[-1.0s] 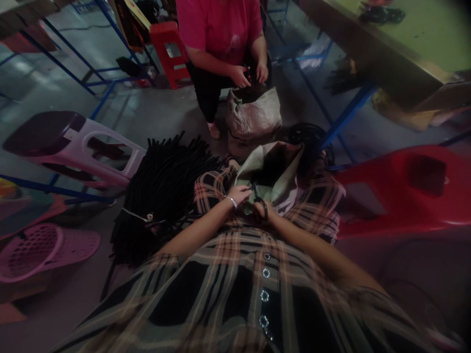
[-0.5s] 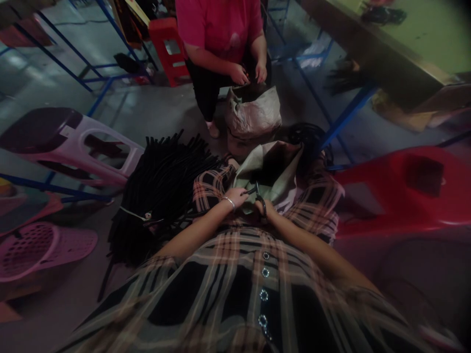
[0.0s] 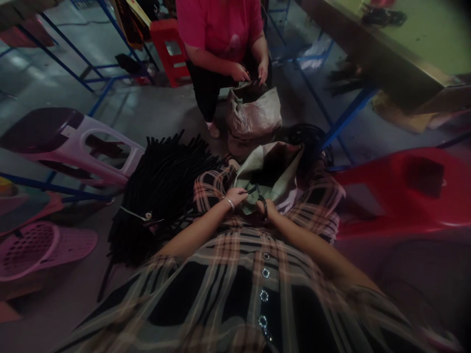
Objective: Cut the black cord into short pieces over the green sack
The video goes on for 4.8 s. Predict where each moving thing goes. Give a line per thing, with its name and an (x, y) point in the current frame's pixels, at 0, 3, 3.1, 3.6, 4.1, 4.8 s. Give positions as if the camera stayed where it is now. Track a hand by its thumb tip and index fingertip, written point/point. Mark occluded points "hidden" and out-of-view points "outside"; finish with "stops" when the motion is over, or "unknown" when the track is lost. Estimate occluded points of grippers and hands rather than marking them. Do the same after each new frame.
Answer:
black-handled scissors: (261, 199) (272, 194) (278, 189) (280, 186) (289, 186) (291, 182)
long black cord: (249, 191) (246, 191) (239, 193) (190, 163) (246, 183) (247, 168)
left hand: (248, 195)/(249, 195) (241, 199)/(243, 195) (226, 203)/(229, 197) (143, 156)/(138, 145) (244, 206)/(249, 194) (242, 178)/(233, 154)
right hand: (257, 204)/(257, 209) (262, 198)/(262, 200) (269, 192)/(270, 194) (270, 188)/(270, 191) (278, 186)/(278, 189) (280, 186)/(280, 189)

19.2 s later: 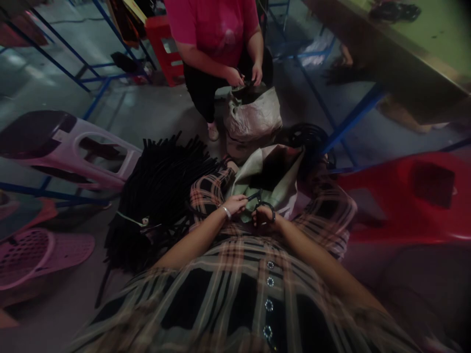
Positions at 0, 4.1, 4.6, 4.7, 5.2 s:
black-handled scissors: (261, 203) (269, 198) (271, 193) (272, 193) (270, 196)
long black cord: (251, 197) (253, 192) (259, 190) stops
left hand: (250, 200)/(250, 200) (253, 195)/(255, 191) (261, 193)/(262, 189) stops
right hand: (258, 211)/(254, 216) (266, 204)/(267, 209) (267, 200)/(268, 206) (267, 200)/(268, 206) (269, 203)/(269, 209)

